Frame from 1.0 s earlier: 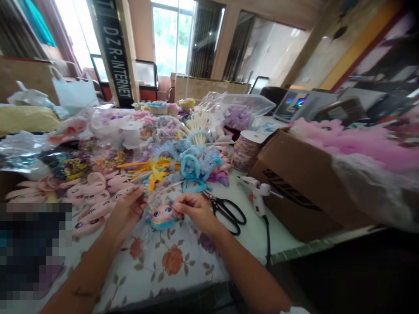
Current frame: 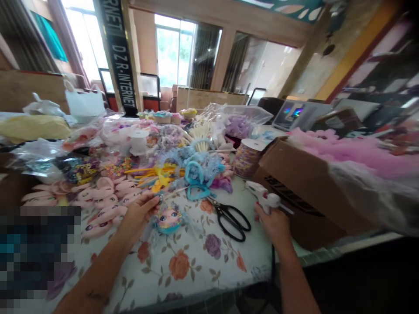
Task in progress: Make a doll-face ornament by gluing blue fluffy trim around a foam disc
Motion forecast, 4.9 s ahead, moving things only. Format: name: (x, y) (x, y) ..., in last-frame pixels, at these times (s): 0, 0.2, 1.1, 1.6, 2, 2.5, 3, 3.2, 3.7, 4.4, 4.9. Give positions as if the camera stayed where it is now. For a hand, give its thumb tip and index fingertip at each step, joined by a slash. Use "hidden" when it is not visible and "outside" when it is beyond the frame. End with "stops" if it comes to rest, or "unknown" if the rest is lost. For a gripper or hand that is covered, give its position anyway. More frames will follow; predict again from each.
white hot glue gun: (265, 199) (246, 206) (193, 222) (191, 221) (192, 221) (193, 221) (192, 222) stops
right hand: (254, 204)/(253, 208) (232, 212)/(229, 220) (180, 230)/(176, 245) (179, 229)/(177, 240) (179, 231)/(179, 242) (179, 231)/(177, 241) (181, 229)/(178, 242) (181, 228)/(178, 242) (180, 228)/(178, 246) (179, 229)/(178, 246) (177, 231)/(178, 251)

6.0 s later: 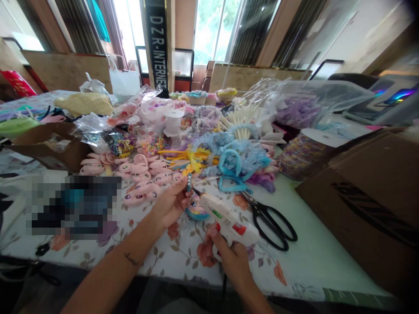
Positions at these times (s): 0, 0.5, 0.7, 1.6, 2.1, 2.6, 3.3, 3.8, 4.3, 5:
doll-face ornament with blue trim: (197, 209) (197, 209) (197, 209) (197, 209) (197, 209) (197, 209) (197, 209) (197, 209) (197, 209) (210, 215)
white hot glue gun: (228, 222) (228, 222) (227, 222) (219, 222) (344, 216) (334, 210) (320, 202) stops
small shiny blue embellishment: (189, 183) (188, 182) (188, 182) (181, 180) (179, 178) (182, 178) (202, 197) (204, 201) (227, 184) (228, 185)
left hand: (189, 178)/(186, 183) (187, 177)/(187, 181) (186, 177)/(186, 181) (179, 173)/(179, 177) (178, 176)/(173, 180) (181, 176)/(177, 176) (201, 195)/(197, 191) (203, 200)/(199, 196) (194, 191)/(185, 189) (204, 206)/(198, 187)
right hand: (213, 224)/(211, 251) (211, 225)/(212, 250) (211, 225)/(209, 244) (206, 228)/(201, 229) (313, 215)/(309, 227) unknown

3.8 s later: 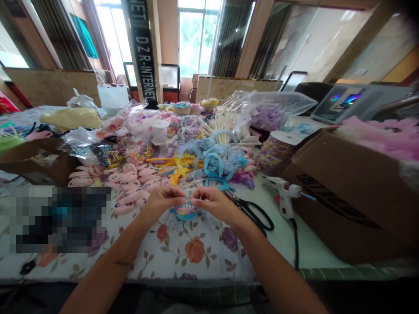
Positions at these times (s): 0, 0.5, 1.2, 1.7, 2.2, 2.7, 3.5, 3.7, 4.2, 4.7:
doll-face ornament with blue trim: (186, 212) (186, 212) (193, 213) (194, 200) stops
small shiny blue embellishment: (188, 201) (208, 184) (209, 184) (216, 182) (209, 183) (206, 185) (200, 185) stops
left hand: (187, 199)/(184, 197) (181, 193)/(173, 192) (190, 206)/(185, 190) (187, 198)/(188, 191) (188, 198)/(194, 188) (184, 200)/(193, 193) (188, 198)/(191, 187) (188, 200)/(192, 192) (185, 201)/(196, 197) (185, 198)/(192, 192)
right hand: (191, 201)/(194, 206) (211, 180)/(212, 184) (213, 185)/(213, 186) (220, 180)/(220, 183) (214, 184)/(213, 187) (212, 185)/(211, 188) (203, 179)/(204, 184) (203, 180)/(203, 184) stops

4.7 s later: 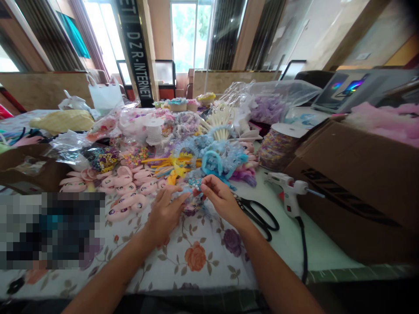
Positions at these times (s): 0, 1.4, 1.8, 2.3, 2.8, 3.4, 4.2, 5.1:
left hand: (182, 201)/(190, 194) (185, 203)/(193, 197) (186, 202)/(193, 197) (185, 202)/(193, 196) (187, 202)/(190, 195) (183, 189)/(185, 189) stops
right hand: (200, 184)/(201, 188) (197, 188)/(197, 191) (196, 189)/(195, 191) (196, 189)/(195, 193) (197, 190)/(196, 195) (198, 190)/(197, 195) (196, 190)/(196, 195) (191, 205)/(196, 183)

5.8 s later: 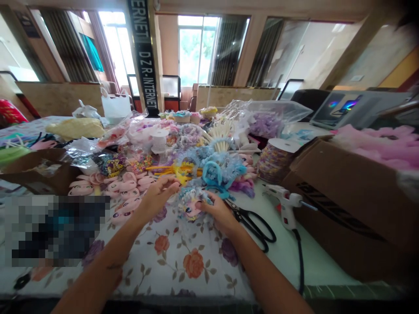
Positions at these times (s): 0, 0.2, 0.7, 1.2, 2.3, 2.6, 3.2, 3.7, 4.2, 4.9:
left hand: (179, 184)/(179, 185) (188, 188)/(184, 190) (189, 188)/(187, 194) (190, 188)/(188, 192) (193, 187)/(189, 190) (190, 185)/(191, 182) (190, 187)/(189, 188) (189, 188)/(188, 190) (187, 184)/(188, 179) (191, 188)/(187, 191)

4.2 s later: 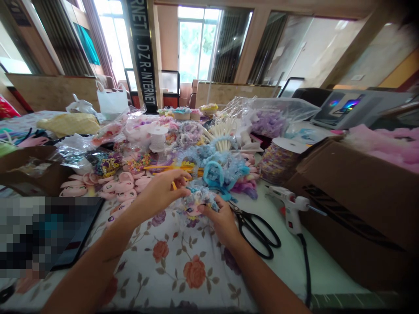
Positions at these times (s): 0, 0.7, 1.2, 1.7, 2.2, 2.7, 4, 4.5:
left hand: (188, 187)/(188, 182) (193, 191)/(188, 194) (193, 191)/(188, 193) (193, 189)/(190, 186) (192, 188)/(187, 189) (191, 189)/(187, 191) (189, 181)/(182, 184) (193, 192)/(184, 196)

